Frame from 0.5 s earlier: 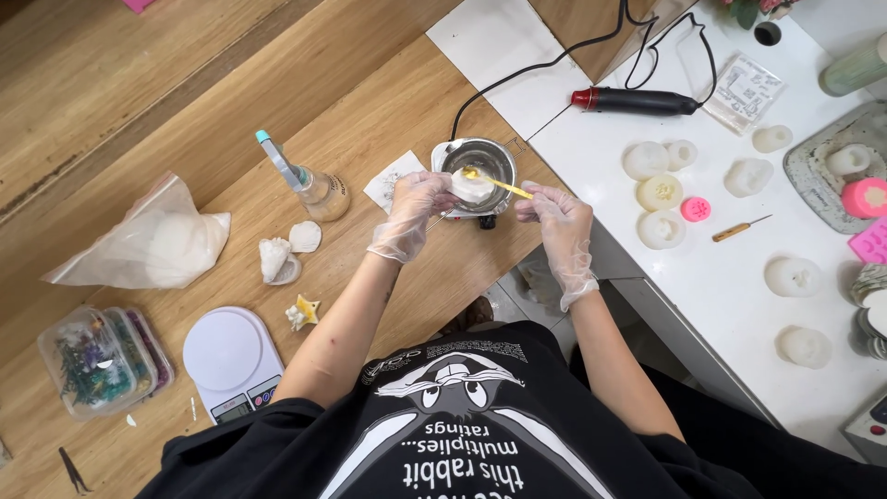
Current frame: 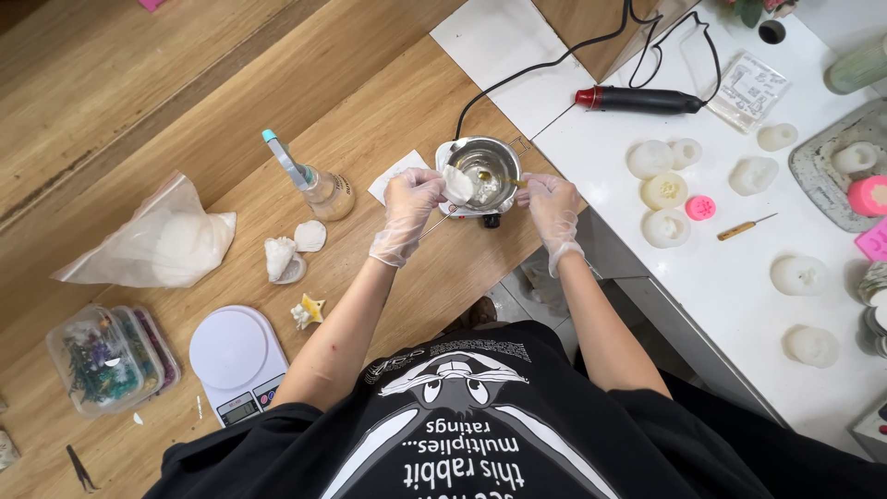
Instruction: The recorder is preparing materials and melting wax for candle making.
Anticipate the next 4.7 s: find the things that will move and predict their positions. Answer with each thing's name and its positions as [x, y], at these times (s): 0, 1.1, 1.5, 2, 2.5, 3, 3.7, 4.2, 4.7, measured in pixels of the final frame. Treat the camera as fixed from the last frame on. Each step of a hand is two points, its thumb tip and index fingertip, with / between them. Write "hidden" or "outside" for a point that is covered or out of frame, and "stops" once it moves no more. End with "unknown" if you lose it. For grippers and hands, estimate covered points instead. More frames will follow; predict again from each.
white silicone mold: [457, 184] [463, 187] [455, 189] [455, 169] [451, 171] [457, 165] [453, 172] stops
right hand: [533, 180]/[524, 176] [537, 183]/[530, 176] [535, 194]/[526, 189] [536, 209]/[527, 198] [524, 191]/[515, 187] [536, 200]/[526, 190] [536, 187]/[527, 184] [535, 199]/[526, 191] [536, 191]/[529, 181]

